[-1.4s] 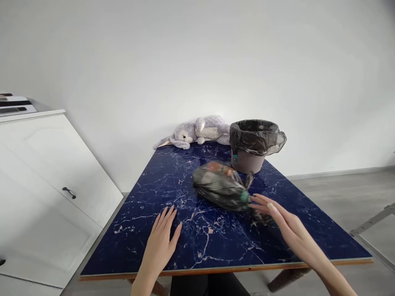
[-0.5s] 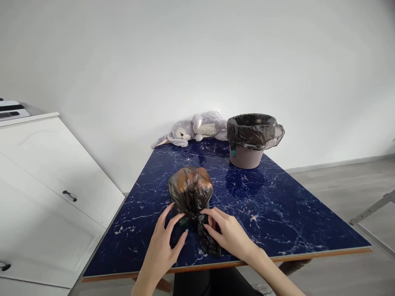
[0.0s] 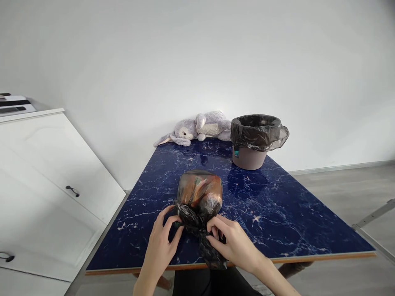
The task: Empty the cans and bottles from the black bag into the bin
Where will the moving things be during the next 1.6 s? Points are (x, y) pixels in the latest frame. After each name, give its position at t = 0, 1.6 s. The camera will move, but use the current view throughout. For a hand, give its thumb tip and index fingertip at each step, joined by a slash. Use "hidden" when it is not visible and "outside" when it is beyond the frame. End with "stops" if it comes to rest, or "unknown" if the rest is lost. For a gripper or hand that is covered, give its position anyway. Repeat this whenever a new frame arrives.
left hand: (180, 226)/(181, 220) (173, 238)/(176, 235)
right hand: (212, 236)/(210, 236) (238, 245)/(235, 213)

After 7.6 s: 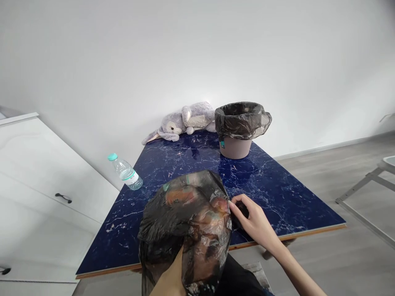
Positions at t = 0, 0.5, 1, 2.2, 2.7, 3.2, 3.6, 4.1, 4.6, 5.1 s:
black plastic bag: (185, 230) (188, 226) (184, 228) (188, 228) (190, 226) (191, 225) stops
orange soda can: hidden (193, 226) (100, 215) (122, 194) stops
orange soda can: (180, 197) (180, 197) (180, 197) (180, 197) (180, 197) (181, 193) (174, 201) (111, 224) (108, 213) (109, 215)
right hand: (230, 203)/(232, 207) (238, 198)/(237, 206) (237, 199)/(237, 206) (237, 199)/(237, 207) (237, 199)/(237, 207) (237, 200)/(238, 207) (242, 197)/(242, 205) stops

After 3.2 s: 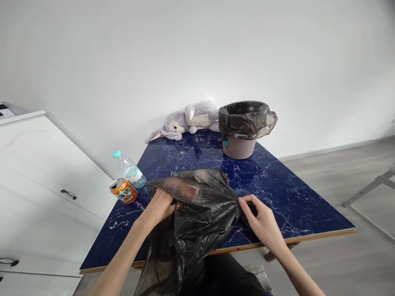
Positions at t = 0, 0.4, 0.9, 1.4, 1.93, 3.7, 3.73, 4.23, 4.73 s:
black plastic bag: (193, 224) (193, 224) (193, 224) (193, 225) (194, 226) (208, 229) (211, 229) (220, 239) (219, 240)
orange soda can: (183, 192) (177, 199) (113, 221) (110, 210) (107, 212) stops
clear bottle with teal cap: (197, 176) (197, 176) (197, 176) (197, 176) (197, 176) (199, 195) (198, 200) (120, 179) (138, 179)
left hand: (179, 199)/(184, 188) (176, 209)/(172, 197) (99, 224)/(95, 205) (113, 205)/(92, 199) (164, 239)/(170, 237) (189, 205)/(193, 193) (188, 211)/(191, 199) (109, 198)/(107, 176) (128, 175)/(143, 174)
right hand: (241, 200)/(241, 207) (245, 197)/(245, 205) (244, 198)/(244, 205) (244, 198)/(243, 206) (244, 198)/(243, 206) (263, 192)/(259, 198) stops

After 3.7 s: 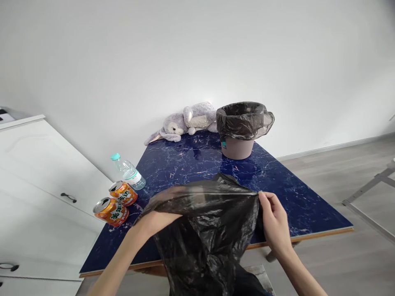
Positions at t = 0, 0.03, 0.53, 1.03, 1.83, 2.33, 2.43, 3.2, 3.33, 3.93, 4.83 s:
black plastic bag: (207, 230) (210, 230) (219, 240) (218, 241) (219, 240) (217, 243) (218, 244) (215, 239) (203, 240) (186, 243) (205, 233)
clear bottle with teal cap: (196, 197) (195, 202) (119, 182) (137, 181) (132, 180) stops
left hand: (188, 207)/(191, 195) (186, 213)/(190, 201) (108, 201)/(106, 179) (127, 178)/(142, 177) (151, 187)/(163, 175) (197, 244)/(201, 221) (183, 223)/(185, 210) (179, 224)/(188, 208) (166, 216)/(182, 202) (159, 215)/(179, 198) (186, 232)/(187, 206)

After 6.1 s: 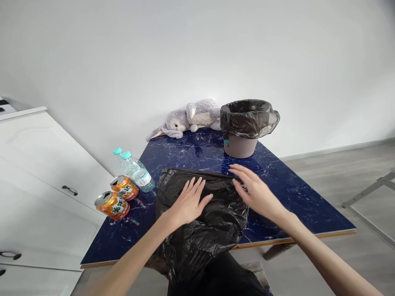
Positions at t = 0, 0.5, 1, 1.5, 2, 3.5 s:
black plastic bag: (201, 218) (199, 220) (199, 216) (205, 204) (207, 201) (208, 199)
left hand: (210, 197)/(206, 180) (175, 243)/(182, 219) (157, 253)/(170, 242) (169, 191)/(159, 176) (207, 204)/(206, 182) (169, 186)/(173, 178)
right hand: (235, 183)/(228, 171) (232, 209)/(225, 188) (248, 241)/(234, 210) (243, 194)/(245, 200) (234, 189)/(232, 182) (176, 229)/(177, 218)

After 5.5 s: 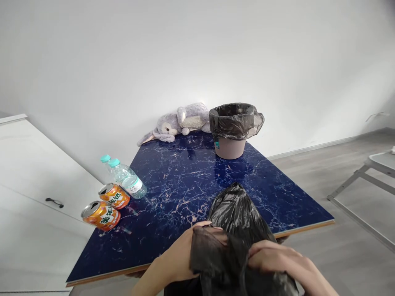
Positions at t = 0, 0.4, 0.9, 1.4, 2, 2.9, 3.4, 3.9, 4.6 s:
black plastic bag: (238, 238) (239, 214) (237, 210) (239, 211) (229, 212) (224, 214) (224, 212) (220, 210) (219, 208)
left hand: (214, 265)/(232, 248) (215, 215)/(215, 224) (213, 209)/(201, 177) (237, 231)/(240, 211) (217, 202)/(218, 196) (199, 180)/(199, 178) (225, 219)/(230, 207) (221, 222)/(228, 225) (228, 230)/(225, 197)

